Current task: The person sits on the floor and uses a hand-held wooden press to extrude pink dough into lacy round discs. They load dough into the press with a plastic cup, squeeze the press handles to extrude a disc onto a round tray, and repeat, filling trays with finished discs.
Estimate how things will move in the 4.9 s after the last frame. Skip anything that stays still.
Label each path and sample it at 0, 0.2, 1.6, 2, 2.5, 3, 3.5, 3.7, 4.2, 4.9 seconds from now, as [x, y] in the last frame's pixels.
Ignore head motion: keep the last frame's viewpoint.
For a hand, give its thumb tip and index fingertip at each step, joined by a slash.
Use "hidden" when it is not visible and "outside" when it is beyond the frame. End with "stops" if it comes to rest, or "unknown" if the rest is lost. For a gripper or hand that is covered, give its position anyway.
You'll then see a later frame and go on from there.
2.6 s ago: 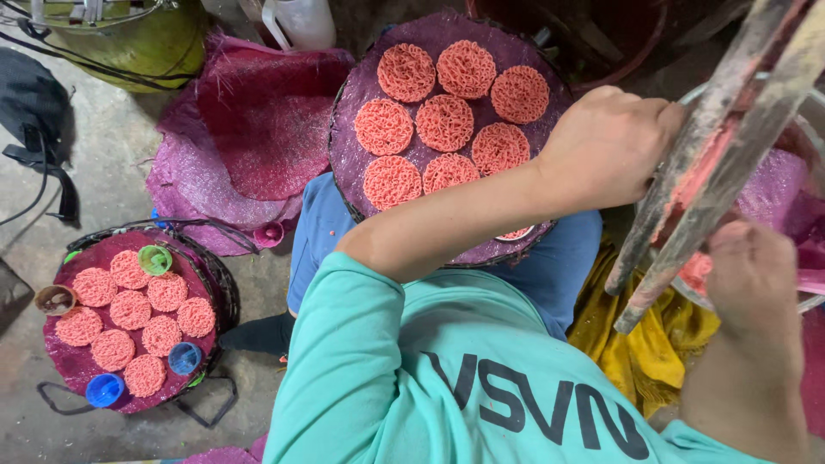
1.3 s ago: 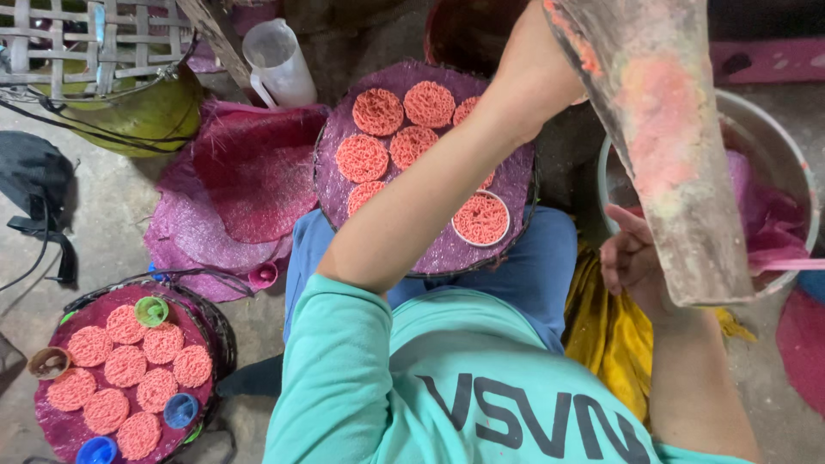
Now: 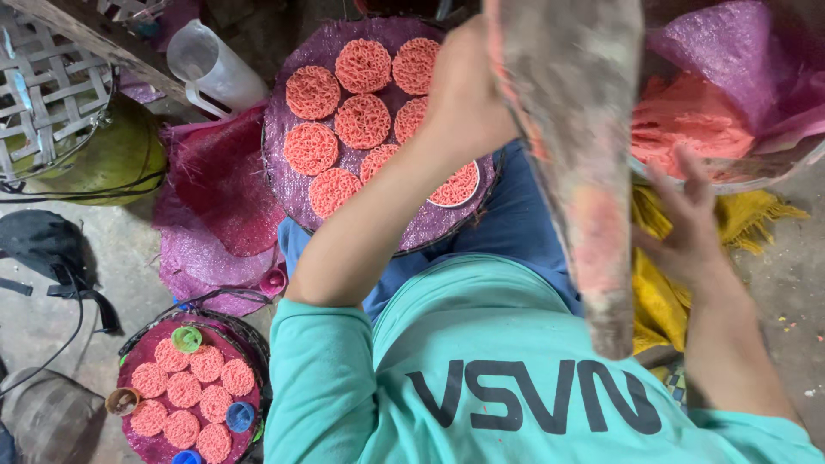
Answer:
wooden press half with barrel: [528, 122] [674, 157] [406, 59] [405, 66] [416, 76] [474, 61] [584, 107] [593, 101] [580, 72] [569, 56]
wooden press half with plunger: [580, 155] [723, 101] [586, 35] [548, 72] [546, 82] [551, 108] [540, 126] [563, 128] [559, 112] [552, 112]
flat dough spatula with wooden handle: hidden hidden [734, 160] [789, 148] [688, 147] [790, 120] [789, 86] [703, 98] outside [675, 62]
pink dough: [683, 122] [683, 122] [683, 122] [683, 122] [683, 122] [722, 69] [643, 109] [619, 83] [635, 50] [588, 45]
left hand: [567, 93]/[561, 43] [653, 89]/[652, 80] [467, 70]/[455, 34] [456, 59]/[446, 32] [459, 76]/[450, 45] [511, 74]/[500, 25] [582, 123]/[591, 65] [598, 110]/[599, 62] [578, 71]/[571, 25] [570, 71]/[556, 24]
right hand: [629, 226]/[651, 172] [699, 122]/[800, 15] [724, 160]/[727, 165] [766, 149]/[769, 159] [684, 150]/[696, 155] outside/[786, 135] [818, 88]/[794, 34] [752, 110]/[750, 64] outside [747, 77]/[735, 30]

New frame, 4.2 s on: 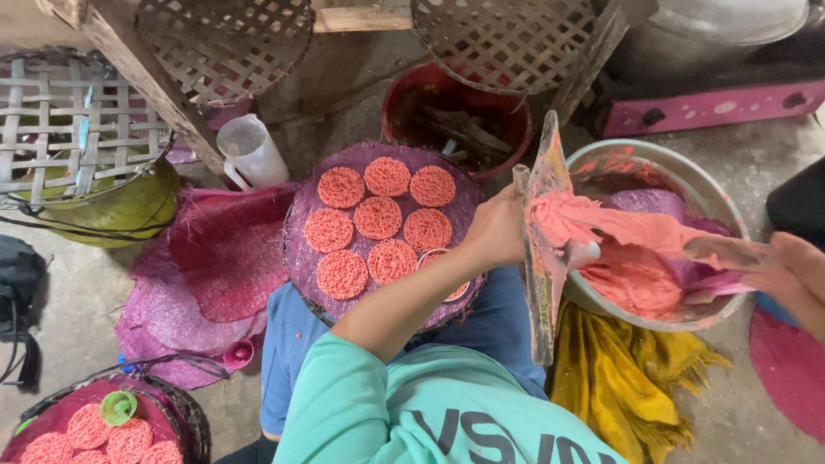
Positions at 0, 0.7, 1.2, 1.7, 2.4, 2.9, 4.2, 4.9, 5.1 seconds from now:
wooden press half with barrel: [548, 232] [540, 219] [525, 208] [504, 186] [455, 178] [432, 178] [452, 234] [452, 217] [459, 217]
wooden press half with plunger: [531, 258] [525, 256] [554, 257] [532, 269] [512, 245] [544, 271] [530, 184] [488, 191] [494, 194]
flat dough spatula with wooden handle: [722, 251] [620, 245] [589, 257] [599, 264] [658, 254] hidden hidden hidden hidden
pink dough: [586, 222] [558, 218] [545, 210] [542, 227] [629, 256] stops
left hand: [546, 231]/[543, 199] [541, 229]/[532, 195] [535, 205]/[516, 176] [514, 192]/[495, 173] [474, 160]/[481, 154] [470, 157]/[469, 132] [408, 167]/[431, 81] [374, 112]/[409, 100] [381, 112]/[411, 103]
right hand: [751, 284]/[742, 253] [661, 264]/[651, 233] [604, 276]/[606, 258] [597, 270]/[616, 256] [666, 255]/[676, 261] [553, 276]/[526, 259] [580, 265]/[497, 244] [535, 233]/[503, 238] [544, 237]/[518, 246]

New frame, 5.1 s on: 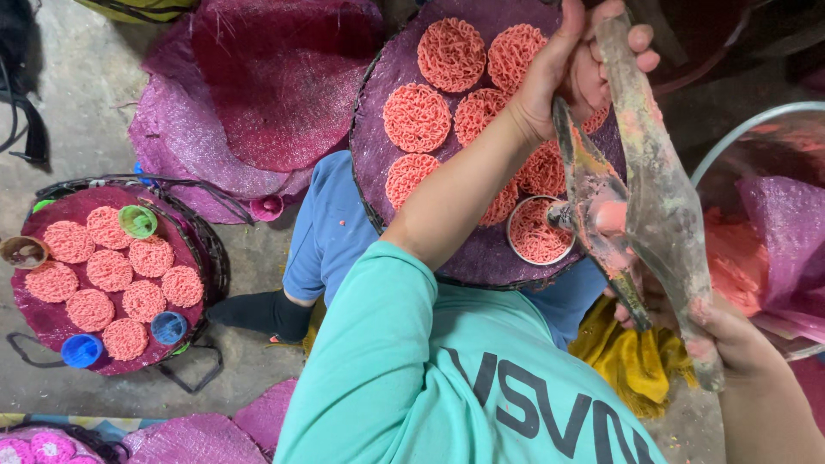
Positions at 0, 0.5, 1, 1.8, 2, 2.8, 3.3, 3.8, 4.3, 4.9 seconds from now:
wooden press half with barrel: [596, 215] [570, 236] [645, 287] [594, 359] [611, 357] hidden hidden hidden hidden hidden
wooden press half with plunger: [664, 213] [626, 238] [724, 298] [613, 370] [624, 353] hidden hidden hidden hidden hidden
white ring mould: [541, 231] [541, 231] [541, 231] [539, 252] [546, 257] [346, 274] stops
yellow plastic cup: hidden hidden hidden hidden hidden hidden [272, 151] [290, 173] [325, 213] [413, 269]
dark red round mesh liner: [284, 80] [284, 80] [284, 80] [284, 80] [284, 80] [284, 80] [242, 62] [264, 90] stops
purple round mesh liner: [200, 142] [200, 142] [200, 142] [200, 142] [200, 142] [200, 142] [190, 119] [181, 143] stops
left hand: [565, 6]/[624, 11] [538, 28]/[585, 52] [615, 105]/[671, 113] [550, 304]/[565, 238] [554, 304]/[571, 250] [265, 223]/[226, 218] [236, 122]/[180, 125] [303, 154]/[291, 126] [342, 249]/[287, 172] [342, 252]/[253, 172]
right hand: [697, 300]/[638, 263] [651, 334]/[601, 303] [704, 437]/[670, 360] [568, 394]/[623, 392] [581, 376]/[642, 379] [536, 292]/[576, 273] [500, 268]/[539, 253] [507, 269]/[545, 255] [414, 277]/[429, 210] [403, 300]/[411, 235]

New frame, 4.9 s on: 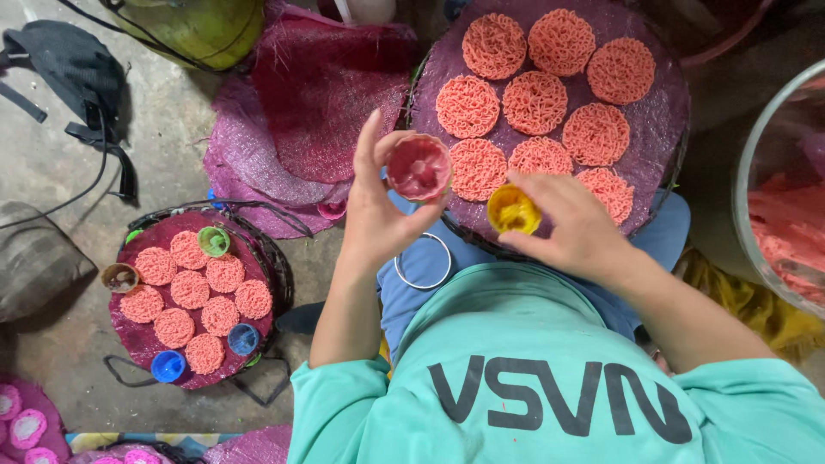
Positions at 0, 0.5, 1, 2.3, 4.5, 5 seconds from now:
round purple-lined tray of pink discs: [548, 119] [548, 119] [548, 119] [548, 119] [267, 177] [177, 318]
yellow plastic cup: [513, 210] [511, 209] [510, 208] [510, 208] [318, 253] [238, 325]
dull red plastic cup: [418, 168] [539, 210] [671, 175] [664, 148] [326, 35] [177, 212]
magenta plastic cup: hidden hidden [474, 190] [614, 45] hidden [100, 275]
bright green plastic cup: hidden hidden hidden [499, 120] [142, 257] [131, 405]
left hand: [445, 195]/[372, 112] [523, 245]/[551, 156] [508, 209]/[486, 120] [515, 149]/[485, 59] [230, 308]/[213, 288] [182, 403]/[162, 402]
right hand: [505, 244]/[510, 173] [518, 246]/[543, 172] [643, 192]/[706, 126] [608, 46]/outside unknown

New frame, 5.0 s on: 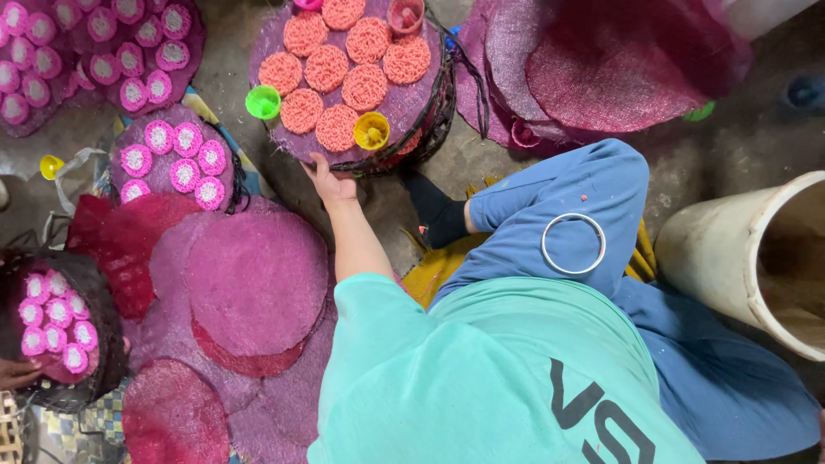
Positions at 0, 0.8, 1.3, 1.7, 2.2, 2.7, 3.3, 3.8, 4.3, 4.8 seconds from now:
round purple-lined tray of pink discs: [348, 80] [366, 73] [356, 83] stops
yellow plastic cup: [371, 130] [388, 142] stops
dull red plastic cup: [405, 14] [420, 38] stops
magenta plastic cup: [308, 3] [332, 7] stops
bright green plastic cup: [263, 102] [289, 110] stops
dark red round mesh liner: [625, 64] [625, 64] [625, 64] [625, 64] [625, 64] [625, 64] [625, 64] outside outside hidden
left hand: [302, 134]/[284, 122] [343, 102]/[327, 121] outside outside outside [801, 156]/[817, 154] [805, 49]/[799, 33] [632, 39]/[610, 55] outside unknown

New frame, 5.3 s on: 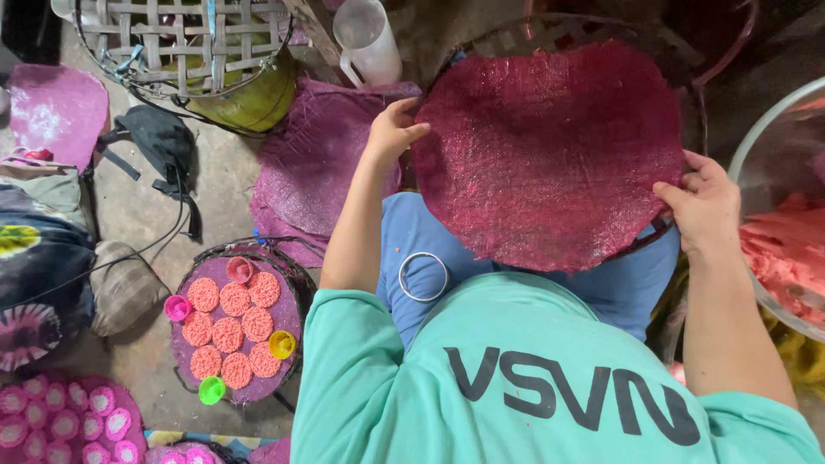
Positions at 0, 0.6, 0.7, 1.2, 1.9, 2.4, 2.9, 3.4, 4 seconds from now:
wooden press half with barrel: hidden hidden hidden hidden hidden [668, 341] [701, 362] [703, 300] [529, 239]
wooden press half with plunger: hidden hidden hidden hidden [705, 376] [699, 366] [713, 360] [761, 337] [566, 211]
white ring mould: [423, 276] [423, 276] [423, 276] [423, 276] [423, 276] [421, 282] [475, 219] [497, 234] [491, 234]
dark woven bamboo tray: [561, 142] [566, 143] [566, 144] [563, 136] [532, 156] stops
dark red round mesh liner: [548, 155] [558, 148] [558, 148] [552, 149] [518, 153] stops
left hand: [440, 117]/[424, 79] [445, 117]/[427, 72] [446, 117]/[428, 70] [436, 130]/[408, 105] [438, 63]/[405, 5] [422, 270]/[425, 253] [446, 206]/[443, 198] [503, 208]/[494, 173] [425, 94]/[493, 37]
right hand: [652, 177]/[674, 140] [666, 166]/[692, 134] [667, 167]/[693, 136] [683, 158]/[720, 135] [661, 300]/[681, 295] [703, 370]/[752, 379] [693, 391]/[737, 390] [750, 416]/[711, 338] [648, 226]/[569, 258]

